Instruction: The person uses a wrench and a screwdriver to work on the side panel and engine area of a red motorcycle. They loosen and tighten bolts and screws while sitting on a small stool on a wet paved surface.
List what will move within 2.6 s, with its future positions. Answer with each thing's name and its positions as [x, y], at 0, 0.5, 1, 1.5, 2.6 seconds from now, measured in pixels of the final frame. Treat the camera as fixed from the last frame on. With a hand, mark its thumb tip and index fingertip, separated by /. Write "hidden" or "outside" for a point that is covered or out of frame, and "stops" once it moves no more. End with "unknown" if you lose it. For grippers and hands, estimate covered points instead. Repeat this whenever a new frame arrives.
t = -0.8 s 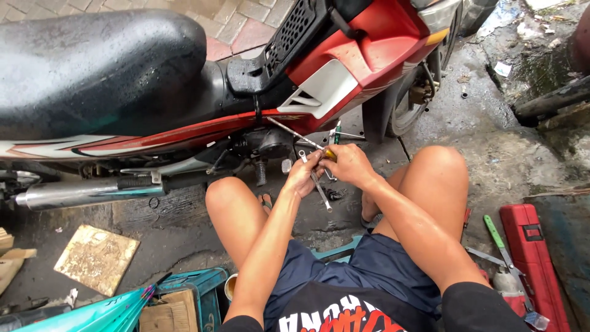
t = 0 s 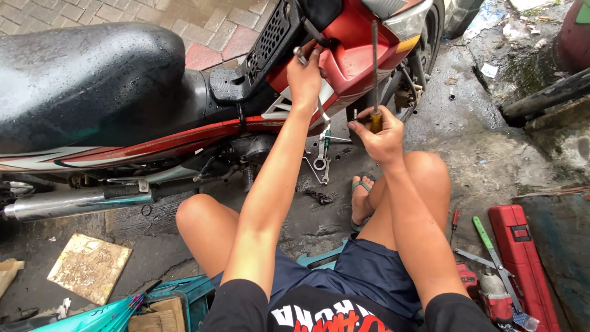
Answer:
yellow-handled screwdriver: [375, 78] [369, 83] [350, 70] [362, 71] [357, 52]
silver wrench: [314, 90] [307, 84] [297, 45] [268, 46] [268, 49]
small metal bolt: [355, 114] [358, 115] [339, 101] [349, 102] [342, 83]
left hand: [316, 51]/[319, 41] [318, 46]/[316, 47] [320, 47]/[317, 53] [309, 39]/[317, 30] [325, 43]/[316, 30]
right hand: [349, 123]/[360, 121] [351, 125]/[362, 120] [333, 109]/[344, 108] [342, 111]/[352, 111] [336, 91]/[345, 88]

